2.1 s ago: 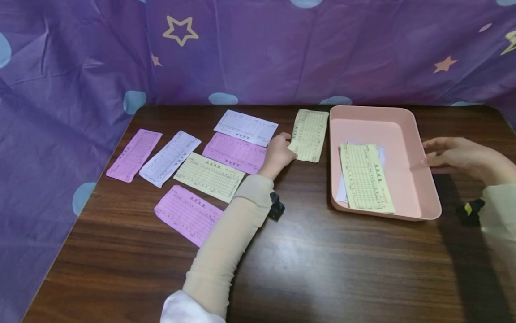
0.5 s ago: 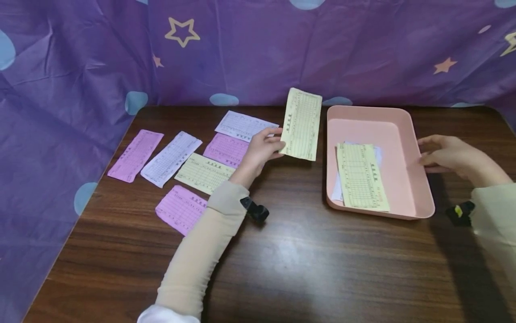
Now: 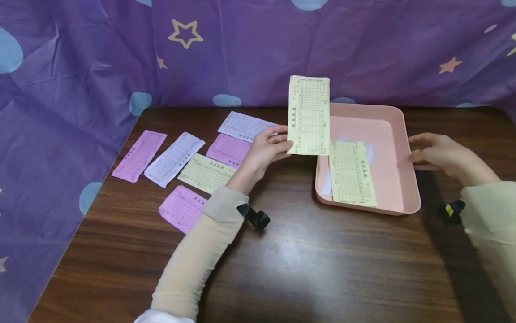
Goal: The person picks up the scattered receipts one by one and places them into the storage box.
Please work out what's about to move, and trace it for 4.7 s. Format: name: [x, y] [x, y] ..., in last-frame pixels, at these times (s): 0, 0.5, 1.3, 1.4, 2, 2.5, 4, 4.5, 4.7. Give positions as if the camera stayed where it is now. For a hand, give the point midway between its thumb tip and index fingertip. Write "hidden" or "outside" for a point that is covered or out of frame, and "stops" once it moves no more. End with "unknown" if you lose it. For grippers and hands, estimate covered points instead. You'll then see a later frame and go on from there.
pink plastic storage tray: [365, 159] [358, 158] [348, 156] stops
yellow receipt: [309, 116] [335, 137] [344, 155] [344, 155] [345, 167] [346, 168] stops
left hand: [298, 137] [321, 155] [336, 170] [336, 170] [336, 173] [337, 174] [259, 137] [233, 140] [227, 142]
right hand: [412, 151] [406, 150] [394, 148] stops

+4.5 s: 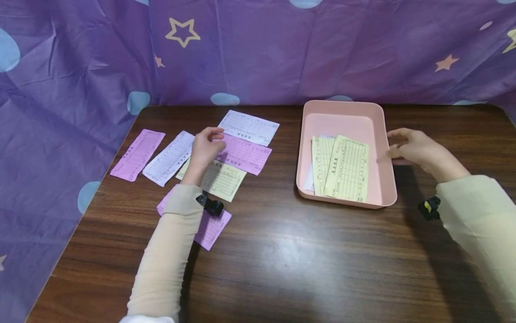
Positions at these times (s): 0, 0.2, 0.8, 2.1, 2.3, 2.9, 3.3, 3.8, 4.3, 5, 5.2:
pink receipt: [240, 154] [240, 154] [240, 153] [240, 152] [240, 153] [242, 153] [244, 146] [245, 129] [258, 122] [307, 146] [320, 152]
left hand: [231, 138] [225, 140] [220, 143] [223, 147] [221, 145] [222, 136] [225, 129] [226, 121] [233, 119] [282, 135] [293, 138]

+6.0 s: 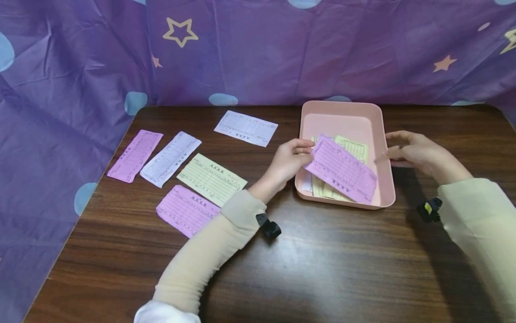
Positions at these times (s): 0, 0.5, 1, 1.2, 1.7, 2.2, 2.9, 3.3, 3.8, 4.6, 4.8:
pink receipt: [341, 170] [342, 172] [340, 172] [340, 173] [339, 181] stops
white receipt: [246, 128] [246, 128] [246, 128] [246, 128] [246, 128] [246, 128] [246, 126] [257, 132] [253, 137] [253, 141] [254, 141]
left hand: [319, 151] [321, 153] [316, 155] [315, 157] [312, 152] [269, 132] [261, 136] [262, 141] [249, 143] [245, 147] [245, 147]

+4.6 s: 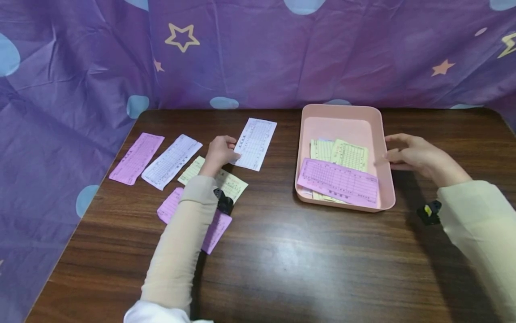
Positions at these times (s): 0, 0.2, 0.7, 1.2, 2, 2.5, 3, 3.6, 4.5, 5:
white receipt: [253, 144] [254, 144] [254, 145] [261, 126] [309, 134] [336, 150] [345, 157] [340, 162] [340, 166] [343, 170]
left hand: [246, 149] [246, 150] [242, 149] [248, 140] [291, 147] [315, 159] [324, 164] [326, 166] [328, 167] [324, 164]

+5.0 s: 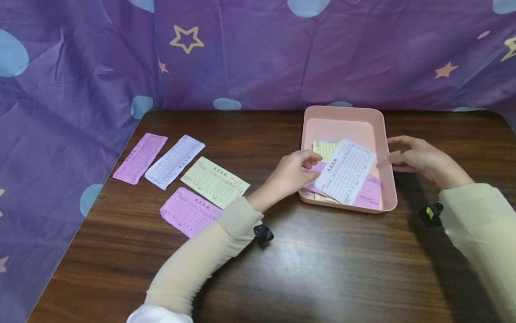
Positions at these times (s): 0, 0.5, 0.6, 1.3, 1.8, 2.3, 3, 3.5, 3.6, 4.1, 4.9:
yellow receipt: [215, 183] [215, 183] [215, 183] [215, 183] [215, 183] [217, 185] [220, 184] [223, 181] [223, 181] [230, 173] [247, 148]
left hand: [326, 165] [281, 154] [268, 152] [215, 161] [202, 165] [202, 167] [205, 168] [205, 169] [205, 168] [208, 162] [219, 147]

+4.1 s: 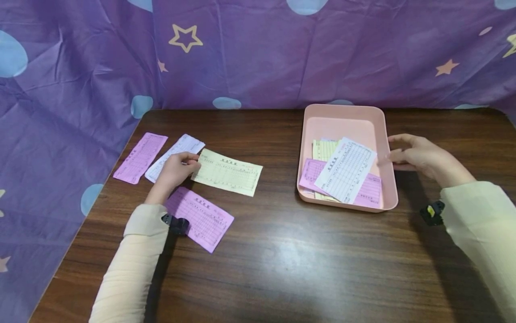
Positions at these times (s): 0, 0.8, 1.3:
yellow receipt: [227, 173] [241, 149] [257, 136]
left hand: [208, 161] [219, 147] [232, 139]

